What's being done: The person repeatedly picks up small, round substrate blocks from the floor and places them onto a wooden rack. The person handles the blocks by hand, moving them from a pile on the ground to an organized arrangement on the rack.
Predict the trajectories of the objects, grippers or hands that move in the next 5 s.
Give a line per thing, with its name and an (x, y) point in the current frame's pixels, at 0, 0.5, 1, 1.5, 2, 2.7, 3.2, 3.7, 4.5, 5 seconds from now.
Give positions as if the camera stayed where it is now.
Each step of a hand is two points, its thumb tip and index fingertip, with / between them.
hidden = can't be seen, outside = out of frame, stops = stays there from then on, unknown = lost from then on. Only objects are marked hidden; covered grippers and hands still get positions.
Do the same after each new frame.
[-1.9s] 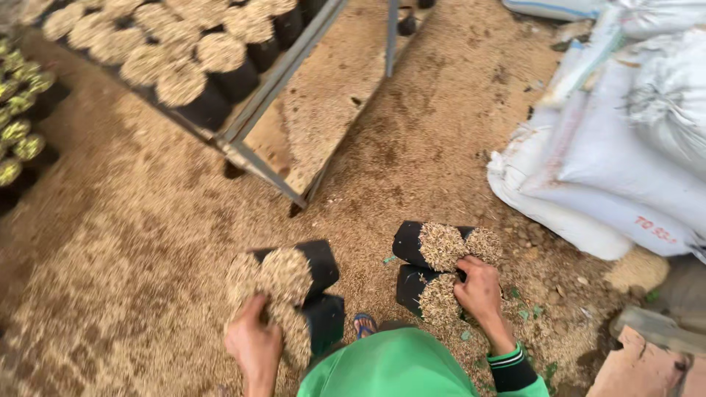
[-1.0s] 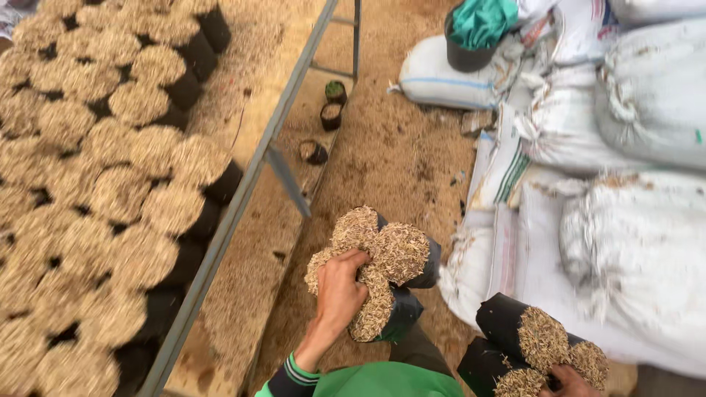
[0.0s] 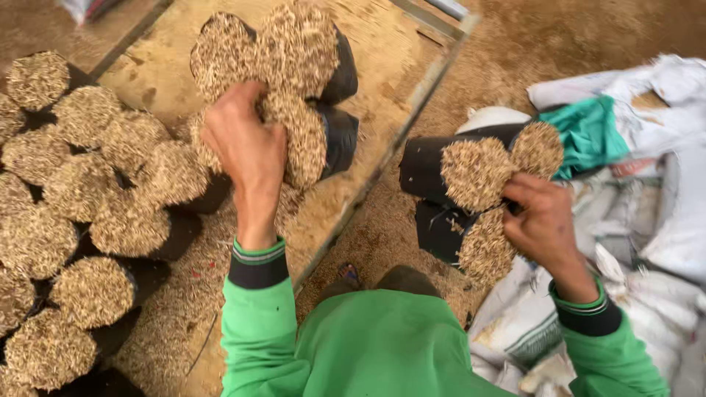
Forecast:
bunch of black husk-filled bags: (270, 99) (162, 51) (134, 56) (137, 64) (130, 65) (124, 66) (117, 50) (128, 75) (124, 48) (119, 48)
bunch of black husk-filled bags: (488, 198) outside outside outside outside outside outside outside outside outside
left hand: (247, 118)/(265, 85) (154, 49)/(168, 40) (125, 45)/(120, 36) (120, 63)/(126, 48) (115, 58)/(120, 47) (201, 66)/(155, 13) outside outside/(100, 1) (228, 69)/(228, 70) (203, 85)/(207, 75)
right hand: (509, 206)/(507, 201) outside outside outside outside unknown

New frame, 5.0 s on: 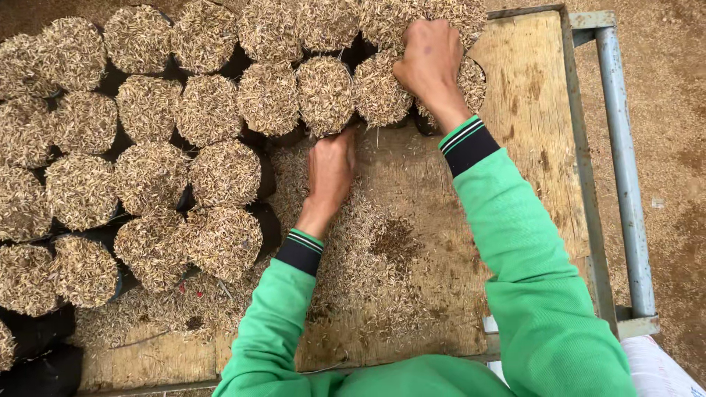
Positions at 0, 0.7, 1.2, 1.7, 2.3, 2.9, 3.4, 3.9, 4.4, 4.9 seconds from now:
bunch of black husk-filled bags: (421, 57) (407, 55) (420, 49) (419, 51) (419, 51) hidden hidden hidden hidden hidden
left hand: (341, 138)/(354, 130) (451, 183)/(455, 166) (450, 150)/(443, 137) (437, 194)/(438, 171) (381, 264)/(387, 268) outside outside outside outside outside
right hand: (425, 57)/(417, 64) (400, 60)/(395, 61) (406, 58)/(402, 54) (482, 37)/(479, 12) (543, 33)/(537, 31) outside outside outside outside outside

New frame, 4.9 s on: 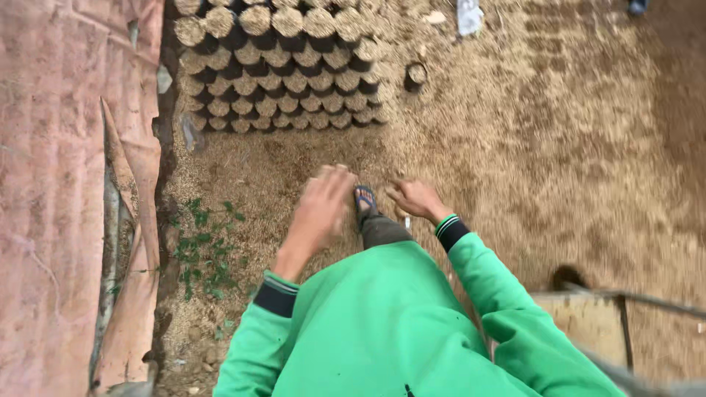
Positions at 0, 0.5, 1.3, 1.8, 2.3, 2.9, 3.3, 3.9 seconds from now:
bunch of black husk-filled bags: (272, 13) (272, 13) (272, 13) (272, 13) (272, 13) (274, 18) (276, 21) (280, 27)
bunch of black husk-filled bags: (334, 14) (334, 14) (334, 14) (334, 14) (334, 14) (336, 11) (339, 14) (343, 26)
left hand: (334, 211)/(343, 182) (262, 43)/(261, 48) (273, 11)/(267, 7) (277, 22)/(272, 12) (276, 20)/(274, 7) (277, 27)/(278, 17) (275, 27)/(280, 22) (277, 30)/(282, 29)
right hand: (384, 195)/(384, 186) (354, 94)/(359, 102) (335, 19)/(338, 13) (330, 17)/(336, 6) (334, 17)/(333, 5) (333, 18)/(334, 9) (334, 21)/(335, 14) (342, 28)/(340, 27)

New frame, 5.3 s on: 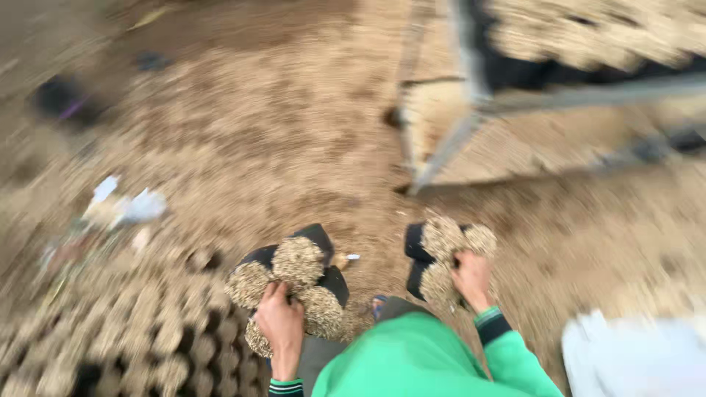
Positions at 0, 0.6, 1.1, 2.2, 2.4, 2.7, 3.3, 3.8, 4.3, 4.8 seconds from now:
bunch of black husk-filled bags: (289, 292) (573, 195) outside outside outside outside outside outside outside outside
bunch of black husk-filled bags: (447, 261) (575, 363) (592, 351) outside outside outside outside outside outside outside
left hand: (290, 302)/(285, 285) (562, 194)/(579, 194) (705, 182)/outside outside outside outside outside outside outside outside
right hand: (451, 269)/(454, 260) (575, 367)/(582, 364) (597, 351)/(598, 356) outside outside outside outside outside outside outside

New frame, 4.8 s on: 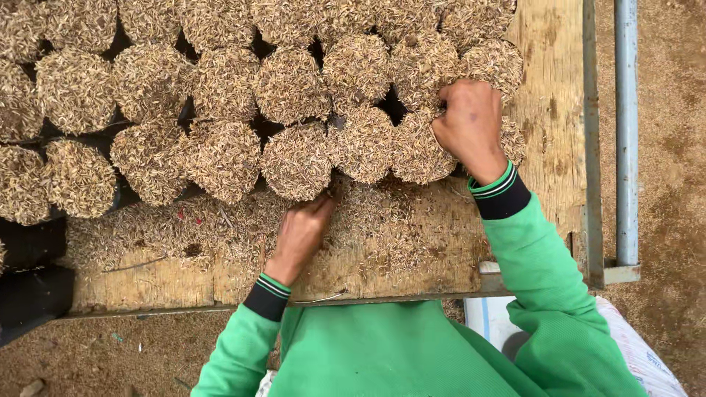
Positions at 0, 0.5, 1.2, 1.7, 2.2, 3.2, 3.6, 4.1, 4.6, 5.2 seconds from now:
left hand: (310, 207)/(335, 193) (319, 191)/(329, 182) (405, 250)/(405, 241) (449, 281)/(447, 273) (342, 328)/(347, 317) outside outside outside outside outside
right hand: (451, 112)/(441, 93) (457, 112)/(450, 108) (468, 109)/(460, 93) (506, 192)/(520, 150) (500, 209)/(522, 172) outside outside outside outside outside

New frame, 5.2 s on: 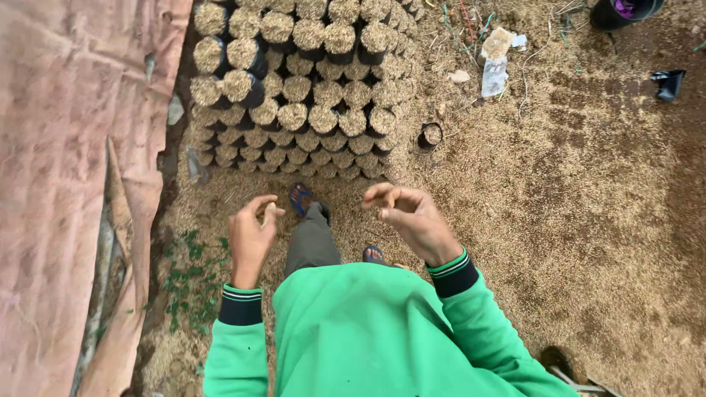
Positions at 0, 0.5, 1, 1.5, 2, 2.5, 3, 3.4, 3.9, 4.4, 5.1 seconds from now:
bunch of black husk-filled bags: (360, 24) (360, 24) (360, 24) (354, 32) (356, 28) (356, 30) (358, 35) (359, 39) (358, 40) (379, 80) (406, 153)
left hand: (270, 205)/(272, 199) (231, 74)/(248, 83) (235, 45)/(246, 55) (279, 135)/(286, 140) (295, 157)/(299, 158) (297, 167)/(301, 167) (294, 146)/(300, 143) (295, 124)/(299, 120) (305, 116)/(307, 113) (302, 54)/(303, 58) (293, 30)/(296, 24)
right hand: (380, 216)/(388, 214) (305, 87)/(304, 78) (353, 46)/(355, 48) (356, 33)/(357, 29) (359, 34)/(355, 30) (359, 33)/(358, 29) (363, 37)/(358, 33) (365, 38)/(360, 33) (368, 39)/(362, 37) (392, 91)/(390, 91) (417, 161)/(415, 160)

